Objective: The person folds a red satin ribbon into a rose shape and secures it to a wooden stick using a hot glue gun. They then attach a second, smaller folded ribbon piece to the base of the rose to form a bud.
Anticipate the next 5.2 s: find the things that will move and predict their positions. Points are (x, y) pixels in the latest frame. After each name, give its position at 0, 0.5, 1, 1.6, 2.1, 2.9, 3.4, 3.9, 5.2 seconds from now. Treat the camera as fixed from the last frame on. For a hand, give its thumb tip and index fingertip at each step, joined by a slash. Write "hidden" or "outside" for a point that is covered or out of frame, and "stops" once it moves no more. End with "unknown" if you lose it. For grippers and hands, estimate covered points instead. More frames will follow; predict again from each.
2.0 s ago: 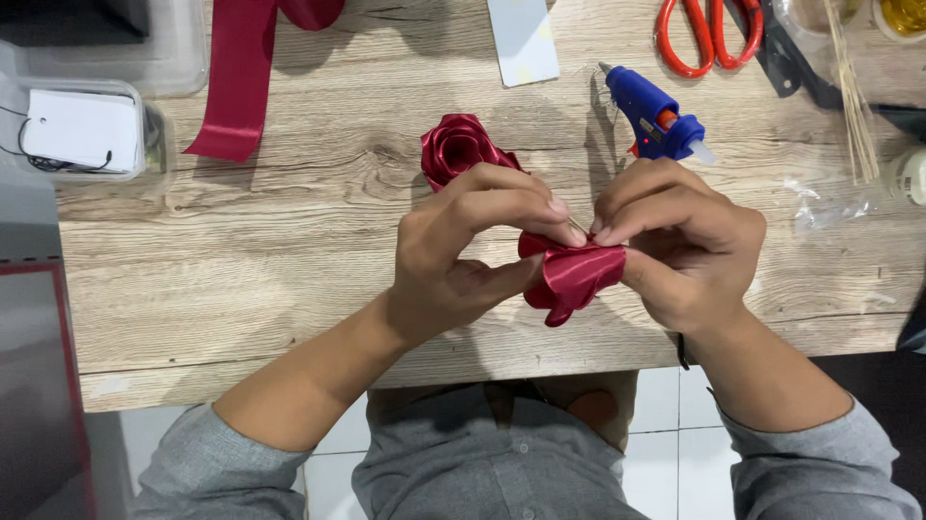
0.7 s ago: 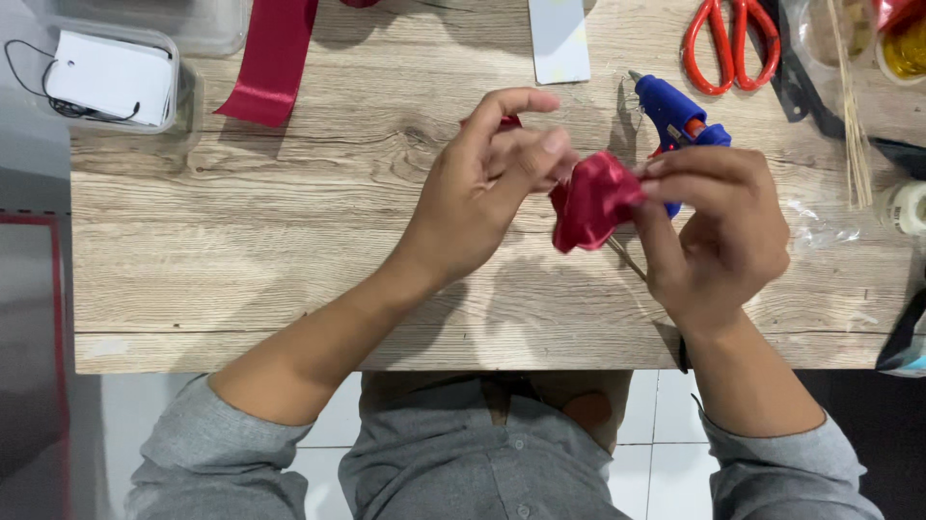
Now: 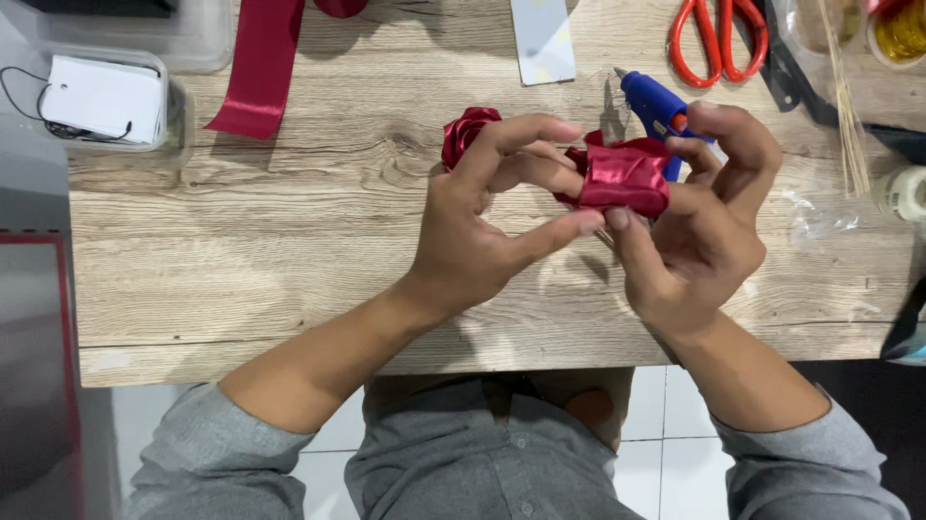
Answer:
small red satin ribbon rose: (622, 178) (546, 204) (513, 241) (535, 217) (520, 207) (471, 129) (472, 130) (466, 118) (540, 191)
large red satin ribbon rose: (472, 137) (472, 137) (489, 169) (523, 212) (518, 209) (470, 126) (471, 130) (465, 122) (624, 140)
wooden stick with red ribbon tip: (611, 246) (611, 246) (611, 246) (611, 246) (611, 237) (588, 236) (566, 243) (560, 237) (802, 149)
left hand: (601, 224)/(567, 135) (495, 217)/(501, 90) (522, 231)/(515, 136) (554, 245)/(578, 168) (509, 267)/(542, 141) (461, 190)/(451, 37) (477, 175)/(473, 129) (460, 145)/(459, 136) (522, 203)/(541, 171)
right hand: (621, 202)/(624, 191) (562, 227)/(563, 222) (544, 260)/(521, 243) (605, 238)/(602, 232) (581, 197)/(581, 199) (559, 183)/(570, 173) (540, 179)/(554, 172) (534, 192)/(546, 184) (925, 120)/outside

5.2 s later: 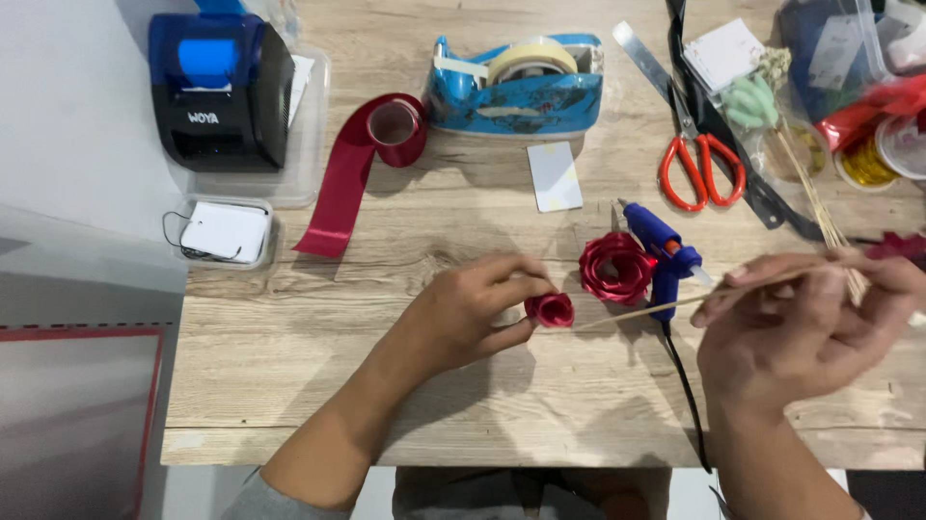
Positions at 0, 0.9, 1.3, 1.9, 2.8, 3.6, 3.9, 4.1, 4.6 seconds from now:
small red satin ribbon rose: (550, 309) (427, 241) (435, 250) (537, 297) (553, 324) (574, 335) (577, 337) (573, 327) (492, 246)
large red satin ribbon rose: (616, 269) (423, 203) (429, 203) (436, 207) stops
wooden stick with red ribbon tip: (745, 289) (812, 285) (882, 242) (760, 299) (734, 284) (717, 267) (688, 276) (629, 280) (534, 315)
left hand: (536, 316)/(550, 293) (418, 255)/(413, 232) (425, 262)/(423, 241) (525, 306)/(532, 277) (565, 329)/(576, 293) (574, 370)/(596, 292) (582, 370)/(603, 301) (576, 346)/(597, 284) (500, 255)/(496, 202)
right hand: (833, 271)/(847, 264) (923, 257)/(867, 280) outside/(917, 279) (825, 303)/(874, 279) (768, 273)/(780, 269) (732, 261)/(741, 260) (681, 281)/(698, 274) (623, 290)/(640, 291) (536, 331)/(535, 331)

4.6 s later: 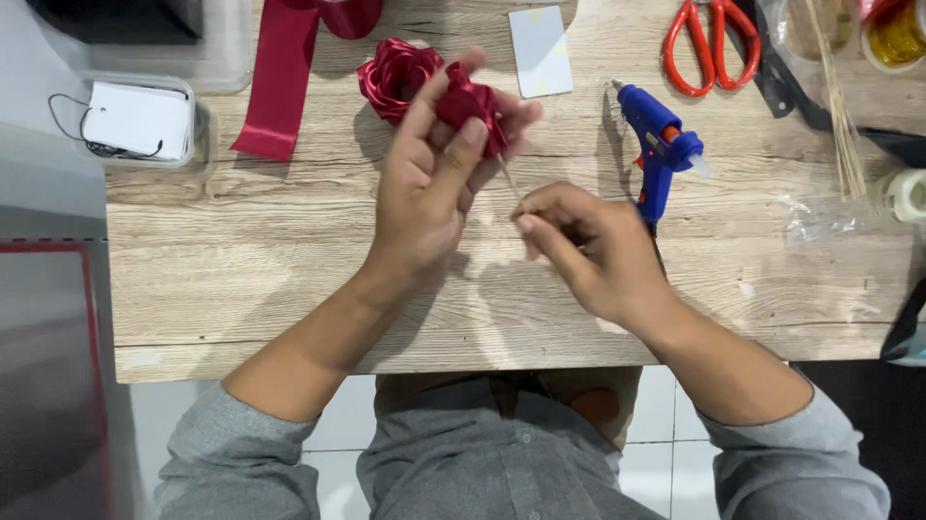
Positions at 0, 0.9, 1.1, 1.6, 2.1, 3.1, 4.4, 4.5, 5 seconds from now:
small red satin ribbon rose: (470, 113) (486, 268) (496, 246) (496, 199) (497, 209) (490, 214) (495, 215) (494, 215) (510, 218)
wooden stick with red ribbon tip: (518, 202) (569, 203) (522, 181) (464, 90) (475, 95) (481, 101) (481, 108) (482, 106) (488, 103)
blue hot glue gun: (660, 136) (660, 136) (660, 136) (660, 123) (637, 191) (633, 198) (636, 201) (633, 202) (655, 121)
left hand: (479, 125)/(476, 58) (547, 230)/(557, 216) (534, 182)/(534, 180) (477, 123)/(471, 105) (487, 134)/(482, 122) (489, 142)/(488, 133) (487, 146)/(498, 137) (486, 146)/(498, 137) (506, 151)/(496, 138)
right hand: (520, 223)/(518, 224) (621, 175)/(597, 177) (708, 148)/(765, 89) (624, 146)/(620, 128) (601, 217)/(601, 216) (592, 227)/(606, 233) (597, 233)/(608, 239) (590, 234)/(606, 239) (618, 128)/(639, 129)

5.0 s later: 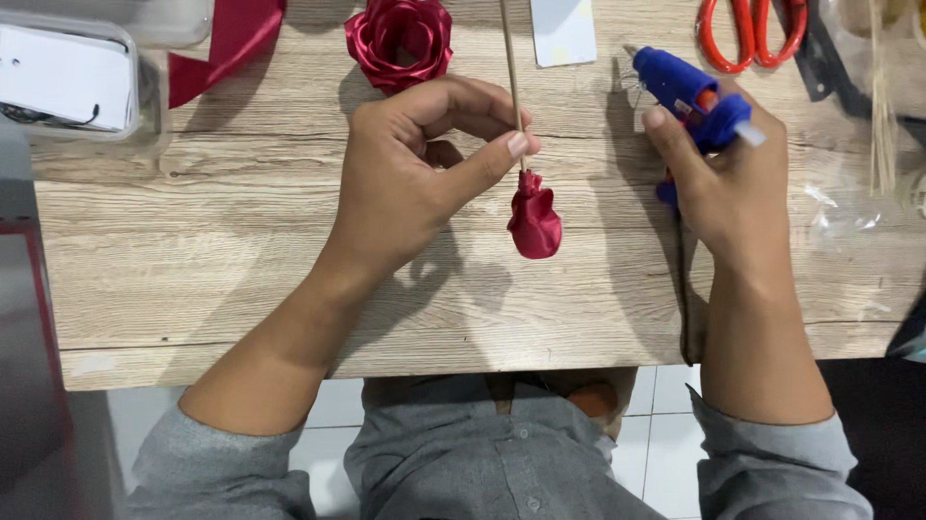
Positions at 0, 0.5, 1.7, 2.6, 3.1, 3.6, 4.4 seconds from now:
small red satin ribbon rose: (534, 222) (522, 273) (580, 222) (588, 223) (577, 191) (593, 192) (590, 197)
wooden stick with red ribbon tip: (514, 79) (648, 151) (786, 188) (794, 196) (704, 86) (813, 125) (676, 46)
left hand: (533, 141)/(521, 125) (580, 231)/(582, 215) (594, 255)/(605, 202) (600, 237)/(613, 211) (586, 194)/(591, 170) (600, 204)/(610, 170) (590, 191)/(599, 169)
right hand: (648, 111)/(670, 112) (641, 207)/(647, 153) (746, 192)/(709, 185) (708, 202)/(689, 193) (639, 204)/(673, 187) (608, 200)/(627, 191) (602, 186)/(616, 175)

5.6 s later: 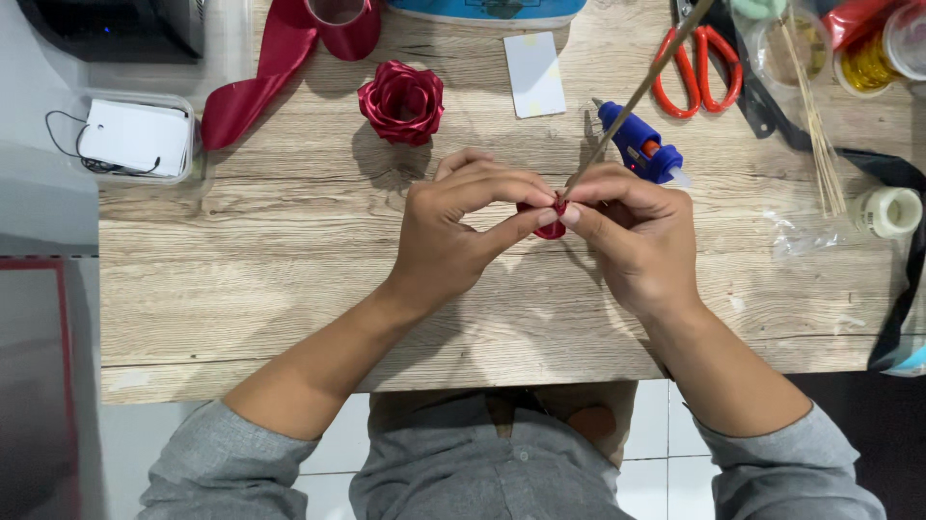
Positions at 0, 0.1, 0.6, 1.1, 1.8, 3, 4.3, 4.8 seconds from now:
small red satin ribbon rose: (544, 218) (542, 217) (520, 219) (513, 210) (517, 216) (511, 213) (500, 188) (490, 218)
wooden stick with red ribbon tip: (632, 101) (602, 112) (594, 137) (590, 162) (626, 107) (607, 114) (667, 220) (668, 222)
left hand: (555, 217)/(550, 208) (550, 211)/(544, 199) (529, 212)/(496, 204) (511, 204)/(464, 227) (517, 206)/(470, 239) (520, 200)/(469, 236) (482, 190)/(480, 175) (522, 228)/(517, 199)
right hand: (561, 211)/(568, 203) (556, 212)/(564, 198) (537, 213)/(540, 208) (525, 212)/(536, 214) (529, 210)/(535, 206) (530, 204)/(535, 202) (584, 211)/(579, 202) (572, 220)/(561, 217)

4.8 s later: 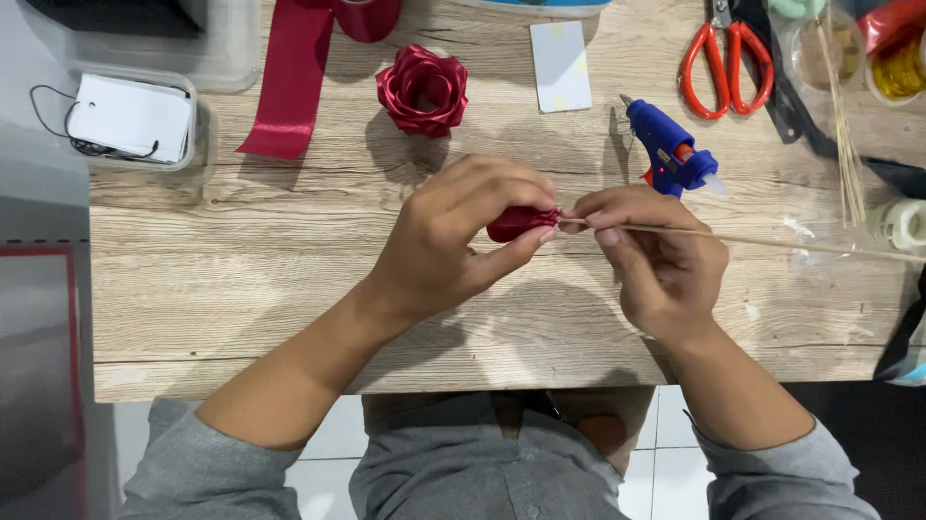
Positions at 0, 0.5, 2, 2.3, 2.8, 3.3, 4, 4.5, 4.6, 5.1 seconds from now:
small red satin ribbon rose: (521, 222) (529, 235) (546, 229) (540, 232) (552, 217) (650, 282) (598, 327) (559, 336) (542, 319) (541, 305)
wooden stick with red ribbon tip: (716, 237) (730, 214) (735, 212) (722, 241) (675, 312) (595, 261) (570, 248) (579, 190) (576, 177) (597, 167)
left hand: (557, 235)/(553, 205) (554, 240)/(541, 235) (564, 225)/(561, 219) (559, 229)/(556, 224) (552, 215)/(548, 222) (579, 315)/(573, 256) (581, 298)/(589, 289) (548, 240)/(557, 243) (552, 247)/(556, 257) (556, 264)/(566, 267)
right hand: (607, 228)/(595, 224) (600, 225)/(587, 223) (568, 220)/(575, 211) (561, 223)/(567, 217) (664, 237)/(618, 217) (601, 284)/(614, 263) (583, 270)/(578, 261) (583, 237)/(576, 235) (580, 236)/(567, 231) (584, 228)/(584, 218)

